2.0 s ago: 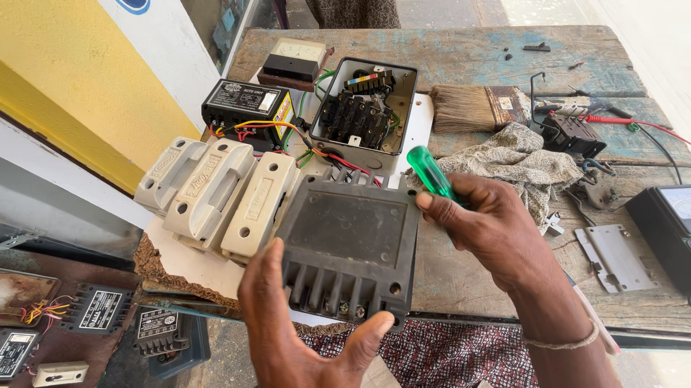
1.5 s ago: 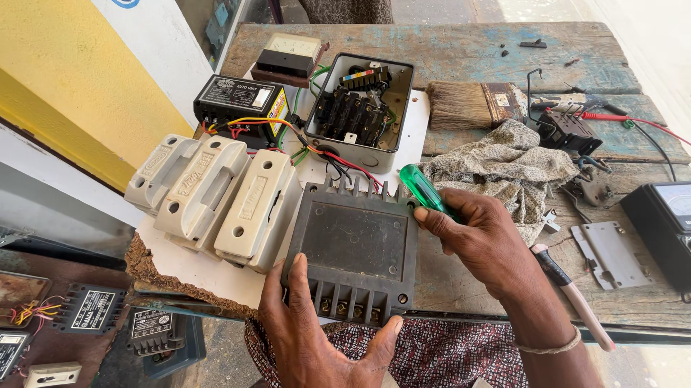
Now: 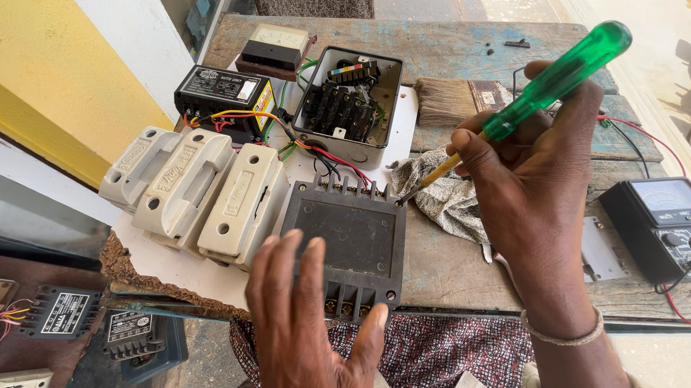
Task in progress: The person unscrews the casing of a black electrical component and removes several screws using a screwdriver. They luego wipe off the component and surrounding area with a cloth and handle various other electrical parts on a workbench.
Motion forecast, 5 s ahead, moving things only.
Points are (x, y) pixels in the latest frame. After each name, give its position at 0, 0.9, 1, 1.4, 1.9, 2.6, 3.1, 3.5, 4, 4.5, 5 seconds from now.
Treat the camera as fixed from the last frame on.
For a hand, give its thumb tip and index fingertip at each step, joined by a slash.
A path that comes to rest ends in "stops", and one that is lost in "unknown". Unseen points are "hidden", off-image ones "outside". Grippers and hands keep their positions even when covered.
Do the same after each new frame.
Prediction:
green-handled screwdriver: (510, 119) (454, 106) (438, 109) (445, 113) (465, 115) (472, 113) (394, 126) (345, 153) (329, 161) (338, 175) (292, 179)
black finned terminal module: (343, 250) (346, 249) (346, 249) (346, 249) (346, 249) (341, 245) (329, 250) (314, 251) stops
left hand: (377, 303)/(314, 243) (424, 178)/(423, 175) (420, 186)/(422, 184) (418, 193)/(416, 187) (373, 231)/(369, 186) (338, 281)/(277, 217) (315, 297)/(277, 252) (292, 288)/(278, 254) stops
right hand: (464, 130)/(528, 84) (407, 149)/(415, 136) (403, 154)/(422, 138) (401, 155)/(424, 144) (403, 159)/(404, 153) (405, 165)/(413, 151) (331, 200)/(341, 184) (298, 223)/(308, 203) (286, 233)/(288, 217) (290, 235)/(295, 222) (256, 254)/(261, 220)

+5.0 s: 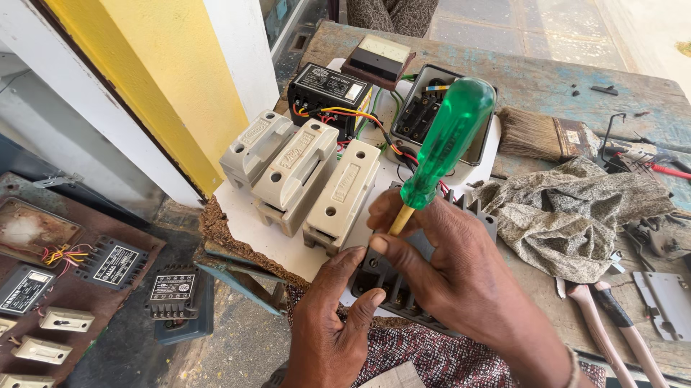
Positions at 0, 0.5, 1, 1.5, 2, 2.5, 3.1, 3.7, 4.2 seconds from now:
green-handled screwdriver: (425, 181) (420, 186) (434, 180) (427, 188) (407, 177) (427, 197) (423, 194) (420, 192) (435, 200)
left hand: (379, 288)/(361, 249) (405, 302)/(362, 248) stops
right hand: (378, 246)/(383, 214) (377, 245)/(389, 211) (375, 240)/(383, 214) (366, 245)/(373, 224) (375, 243)/(384, 226) (370, 248)/(374, 226) (370, 244)/(375, 216) (372, 238)/(385, 218) (374, 239)/(377, 224)

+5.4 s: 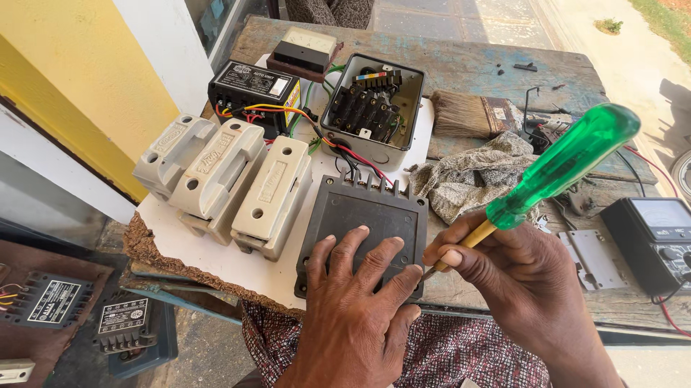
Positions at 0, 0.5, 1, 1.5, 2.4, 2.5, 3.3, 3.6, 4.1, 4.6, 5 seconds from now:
green-handled screwdriver: (516, 203) (508, 217) (495, 215) (506, 218) (510, 228) (503, 236) (516, 224) (501, 232) (532, 238) (549, 181) (506, 118)
left hand: (414, 314)/(412, 276) (412, 315)/(412, 274) (400, 299)/(408, 268) (410, 268)/(429, 237) (444, 288)/(439, 242) (439, 292)/(429, 271) (440, 283)/(435, 278) (438, 289)/(431, 281) (399, 248)/(381, 207) (390, 236)/(391, 203) (447, 186)/(451, 178)
right hand: (452, 259)/(449, 241) (422, 264)/(436, 248) (435, 272)/(440, 240) (424, 264)/(439, 251) (436, 272)/(444, 250) (432, 277)/(443, 266) (522, 244)/(577, 108) (472, 207)/(508, 133) (599, 165)/(552, 213) outside/(622, 111) outside/(552, 54)

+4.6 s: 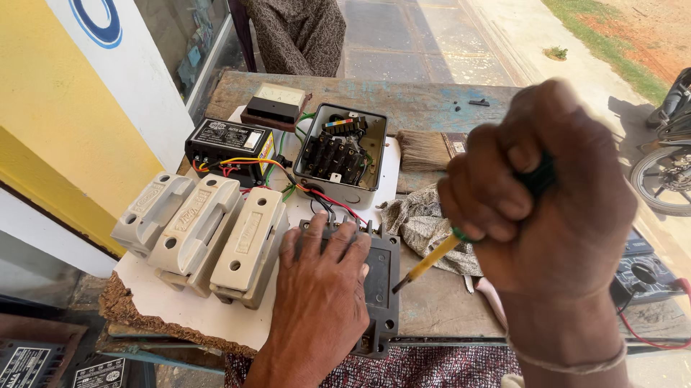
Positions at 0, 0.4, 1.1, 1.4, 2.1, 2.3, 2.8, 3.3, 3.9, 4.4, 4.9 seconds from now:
green-handled screwdriver: (473, 224) (447, 163) (448, 164) (445, 166) (445, 158) (446, 155) (438, 169) (435, 167) (436, 153) (365, 145) (312, 140)
left hand: (363, 269)/(363, 238) (412, 219)/(416, 211) (412, 221)/(416, 214) (416, 230)/(411, 225) (403, 231)/(402, 209) (406, 284)/(364, 214) (405, 287)/(355, 215) (410, 292)/(355, 209) (352, 274)/(290, 210) (334, 262)/(315, 207) (328, 257)/(306, 199)
right hand: (551, 93)/(519, 167) (499, 66)/(477, 110) (506, 76)/(488, 123) (499, 92)/(469, 132) (447, 144)/(458, 101) (414, 122)/(421, 78) (417, 137)/(432, 99) (442, 150)/(448, 156) (483, 41)/(464, 118) (433, 74)/(399, 116) (295, 116)/(296, 67)

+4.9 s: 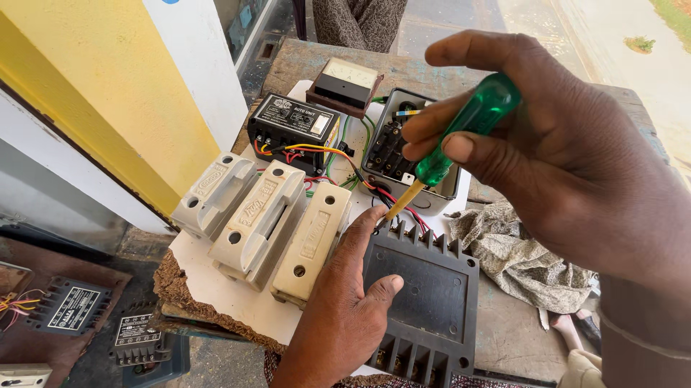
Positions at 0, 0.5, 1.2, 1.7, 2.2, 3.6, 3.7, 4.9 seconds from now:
green-handled screwdriver: (438, 162) (423, 153) (419, 157) (410, 153) (406, 151) (413, 159) (404, 160) (417, 174)
left hand: (397, 279)/(376, 208) (431, 195)/(417, 174) (437, 185)/(413, 176) (443, 179)/(422, 157) (413, 177)/(414, 183) (418, 186)/(414, 194) (425, 183)/(414, 177) (419, 194)/(425, 197)
right hand: (428, 130)/(430, 59) (398, 115)/(417, 64) (409, 145)/(400, 86) (409, 127)/(411, 77) (432, 153)/(453, 111) (382, 128)/(381, 69) (380, 120)/(396, 67) (439, 61)/(427, 157)

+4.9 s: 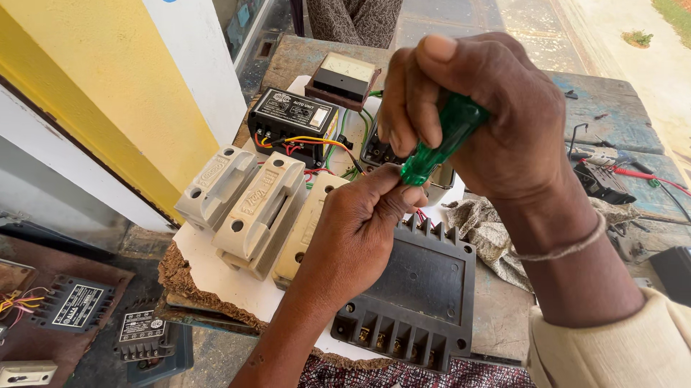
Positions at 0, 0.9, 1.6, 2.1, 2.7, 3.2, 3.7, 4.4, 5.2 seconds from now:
green-handled screwdriver: (419, 164) (398, 163) (413, 148) (401, 250) (392, 284) (379, 275) (359, 289) (354, 305) (398, 327)
left hand: (421, 188)/(427, 191) (386, 198)/(416, 212) (396, 208)/(411, 197) (386, 293)/(384, 286) (381, 302)/(374, 290) (386, 301)/(378, 288) (376, 279)/(373, 279) (378, 291)/(370, 288) (432, 378)/(350, 276)
right hand: (439, 52)/(429, 148) (448, 31)/(418, 108) outside/(438, 69) (450, 111)/(425, 198) (448, 210)/(443, 260) (395, 142)/(396, 224) (389, 271)/(366, 204) (335, 273)/(340, 199) (383, 167)/(411, 262)

